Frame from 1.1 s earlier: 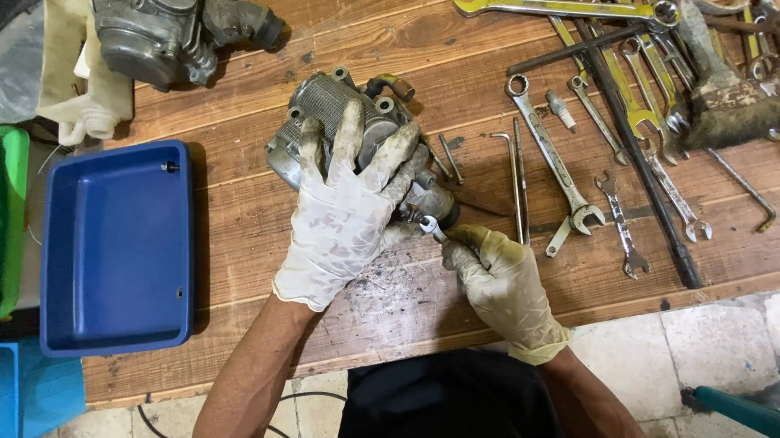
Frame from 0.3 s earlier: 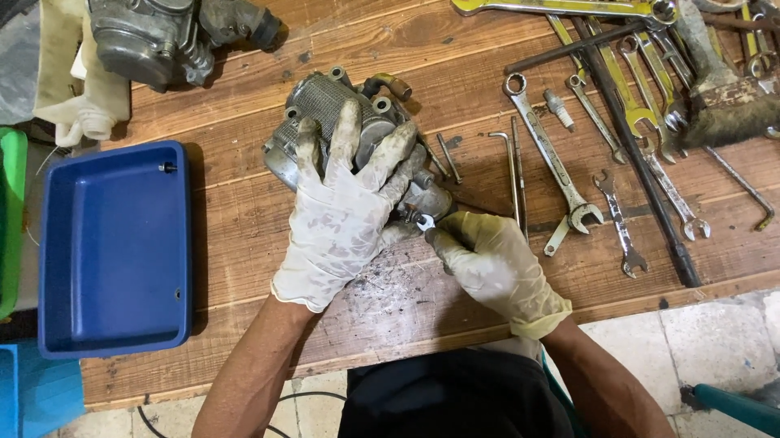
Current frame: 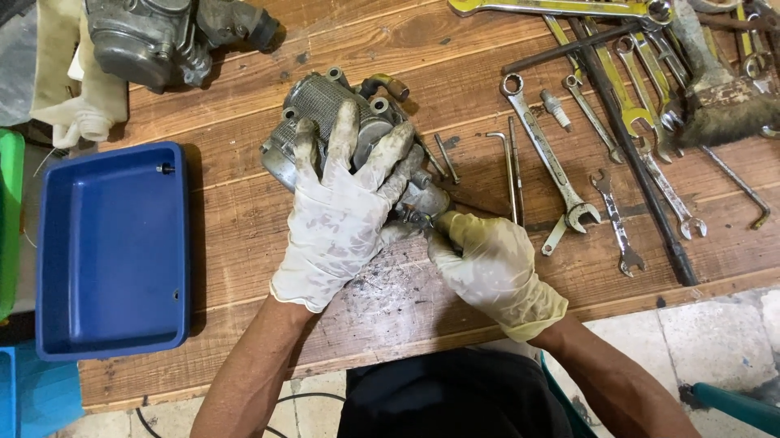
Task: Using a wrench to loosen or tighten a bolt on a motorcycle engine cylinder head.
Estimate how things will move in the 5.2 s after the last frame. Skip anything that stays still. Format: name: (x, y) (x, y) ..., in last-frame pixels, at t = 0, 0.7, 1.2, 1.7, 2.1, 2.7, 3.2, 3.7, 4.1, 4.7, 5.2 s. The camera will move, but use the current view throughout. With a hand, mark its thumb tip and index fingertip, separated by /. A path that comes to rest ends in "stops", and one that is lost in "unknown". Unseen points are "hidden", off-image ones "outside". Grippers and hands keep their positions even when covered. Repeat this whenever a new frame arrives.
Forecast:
small combination wrench: (433, 227) (430, 226) (430, 227) (427, 229) (426, 225) (441, 245) (452, 260) (428, 233) (464, 238) (467, 242) (454, 250)
left hand: (397, 232)/(423, 150) (388, 227)/(420, 149) (394, 233)/(420, 150) (396, 217)/(421, 149) (397, 236)/(423, 146) (389, 202)/(421, 150) (407, 233)/(427, 152) (400, 197)/(440, 149) (406, 190)/(448, 166) (406, 203)/(433, 183) (403, 207)/(435, 183)
right hand: (430, 232)/(438, 227) (434, 233)/(446, 254) (431, 232)/(444, 257) (423, 252)/(468, 248) (431, 234)/(433, 213) (443, 242)/(463, 255) (480, 260)/(461, 247) (426, 232)/(431, 214) (434, 229)/(428, 215) (421, 248)/(423, 219) (450, 242)/(439, 225)

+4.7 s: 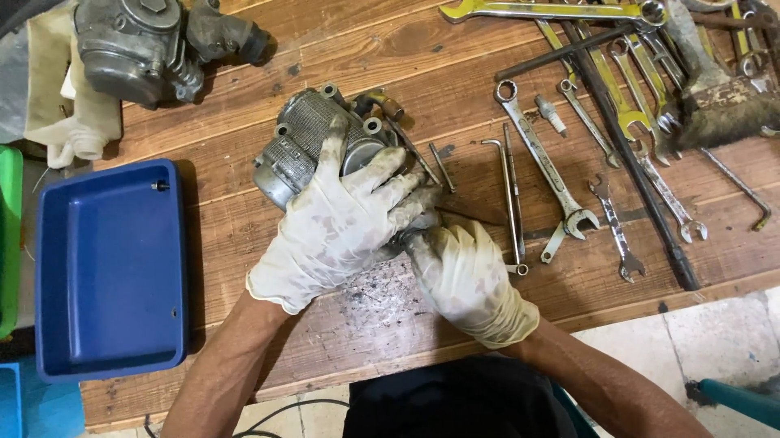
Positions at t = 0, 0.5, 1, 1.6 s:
small combination wrench: (463, 253) (451, 260) (465, 267) (459, 203)
left hand: (400, 215)/(428, 194) (398, 219)/(429, 195) (401, 202)/(423, 180) (395, 203)/(429, 167)
right hand: (417, 260)/(418, 231) (447, 252)/(435, 236) (499, 266)/(484, 250) (465, 202)/(472, 176)

